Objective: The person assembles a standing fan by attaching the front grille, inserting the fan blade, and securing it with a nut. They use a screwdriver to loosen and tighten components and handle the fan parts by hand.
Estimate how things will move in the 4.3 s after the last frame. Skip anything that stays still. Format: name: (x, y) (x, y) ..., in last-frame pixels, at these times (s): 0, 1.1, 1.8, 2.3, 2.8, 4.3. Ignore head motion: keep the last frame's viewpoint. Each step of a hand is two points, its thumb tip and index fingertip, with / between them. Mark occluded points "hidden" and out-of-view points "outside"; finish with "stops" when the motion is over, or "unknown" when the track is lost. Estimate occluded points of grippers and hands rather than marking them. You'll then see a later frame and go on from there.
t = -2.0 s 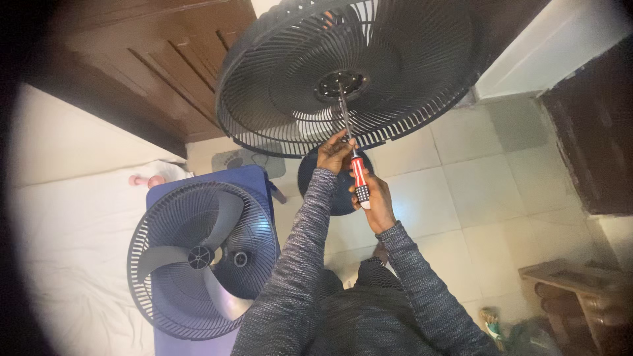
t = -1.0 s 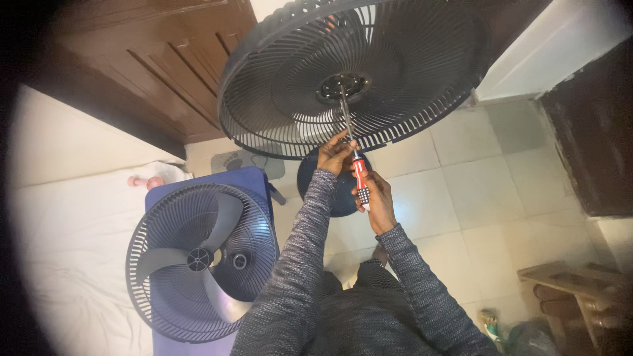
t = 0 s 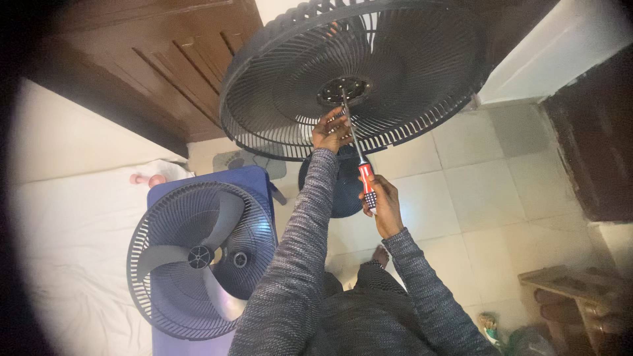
flag-patterned screwdriver: (364, 164) (357, 159) (353, 161) (355, 158) (354, 158) (352, 154)
left hand: (348, 127)/(339, 111) (350, 140)/(349, 135) (354, 149)/(352, 150) (355, 148)/(361, 148) (347, 135)/(341, 119) (350, 145)/(357, 141)
right hand: (373, 178)/(360, 179) (359, 168)/(356, 174) (355, 168)/(353, 173) (364, 165)/(353, 168) (352, 166)/(359, 167) (364, 162)/(348, 170)

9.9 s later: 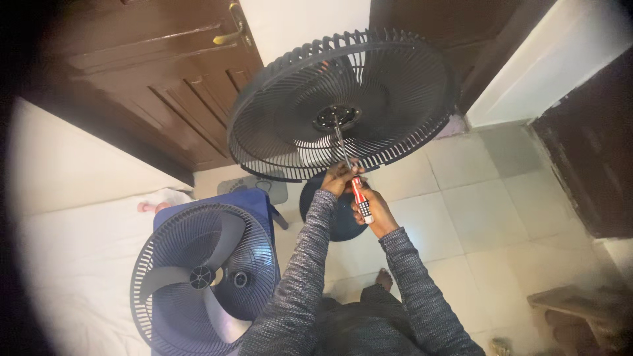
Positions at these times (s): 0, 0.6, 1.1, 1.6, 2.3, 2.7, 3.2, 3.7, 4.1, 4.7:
flag-patterned screwdriver: (354, 178) (367, 178) (360, 180) (336, 191) (251, 244) (245, 262) (253, 256) (252, 260) (247, 261) (238, 260)
black standing fan: (335, 118) (327, 126) stops
small black knob: (239, 280) (239, 280) (239, 280) (239, 280) (239, 280) (239, 280) (239, 280) (239, 280) (239, 280) (231, 268)
left hand: (356, 168)/(356, 162) (348, 146)/(341, 139) (347, 151)/(351, 142) (293, 178)/(306, 174) (220, 280)/(229, 275) (230, 303)/(233, 297) (244, 287)/(248, 283) (263, 286)/(258, 295) (251, 293)/(248, 297) (239, 273)/(235, 268)
right hand: (360, 185)/(348, 193) (374, 187)/(360, 193) (364, 188)/(355, 197) (359, 199)/(362, 187) (262, 226)/(265, 222) (243, 240)/(249, 231) (251, 237)/(252, 223) (248, 241)/(246, 224) (245, 247)/(239, 230) (231, 266)/(232, 258)

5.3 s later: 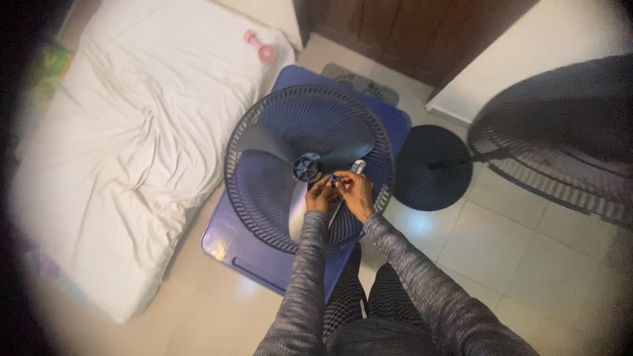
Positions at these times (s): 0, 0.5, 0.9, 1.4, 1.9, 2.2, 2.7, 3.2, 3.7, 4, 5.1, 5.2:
black standing fan: (579, 143) (579, 143) (579, 143) (579, 143) (591, 130) (580, 132) (598, 143) (605, 153) outside outside outside outside
small black knob: (333, 181) (416, 175) (546, 188) (603, 182) hidden hidden hidden hidden hidden hidden hidden hidden
left hand: (329, 184)/(330, 178) (401, 173)/(403, 165) (506, 178)/(507, 167) (557, 168)/(562, 158) (570, 142)/(564, 138) (580, 144)/(579, 140) (570, 188)/(585, 166) outside outside outside outside outside
right hand: (336, 185)/(336, 174) (423, 183)/(426, 169) (545, 205)/(568, 185) (600, 194)/(625, 180) (590, 162)/(588, 161) (584, 147)/(563, 153) (603, 161)/(584, 167) (612, 176)/(601, 172) outside outside outside outside

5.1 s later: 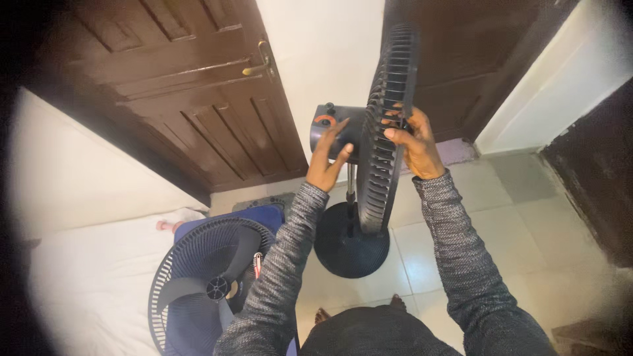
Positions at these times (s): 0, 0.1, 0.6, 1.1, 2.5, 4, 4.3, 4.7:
black standing fan: (371, 136) (374, 136) (374, 144) (376, 137) (370, 131) (359, 130) (356, 129) (353, 128)
left hand: (354, 146)/(345, 119) (347, 146)/(336, 121) (339, 148)/(327, 120) (340, 129)/(331, 101) (341, 139)/(335, 126) (355, 141)/(346, 137) (350, 142)/(343, 135) (347, 144)/(351, 129)
right hand: (391, 133)/(392, 110) (396, 131)/(396, 110) (369, 217)/(359, 209) (333, 165)/(337, 160) (369, 163)/(364, 163) (397, 127)/(391, 121) (370, 137)/(374, 120) (365, 145)/(362, 126)

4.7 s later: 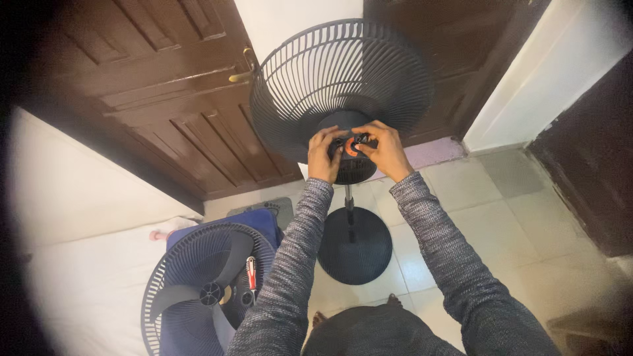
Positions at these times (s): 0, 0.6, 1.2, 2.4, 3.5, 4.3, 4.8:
left hand: (340, 148)/(343, 133) (350, 146)/(348, 138) (357, 143)/(353, 140) (342, 147)/(338, 136) (349, 148)/(346, 134) stops

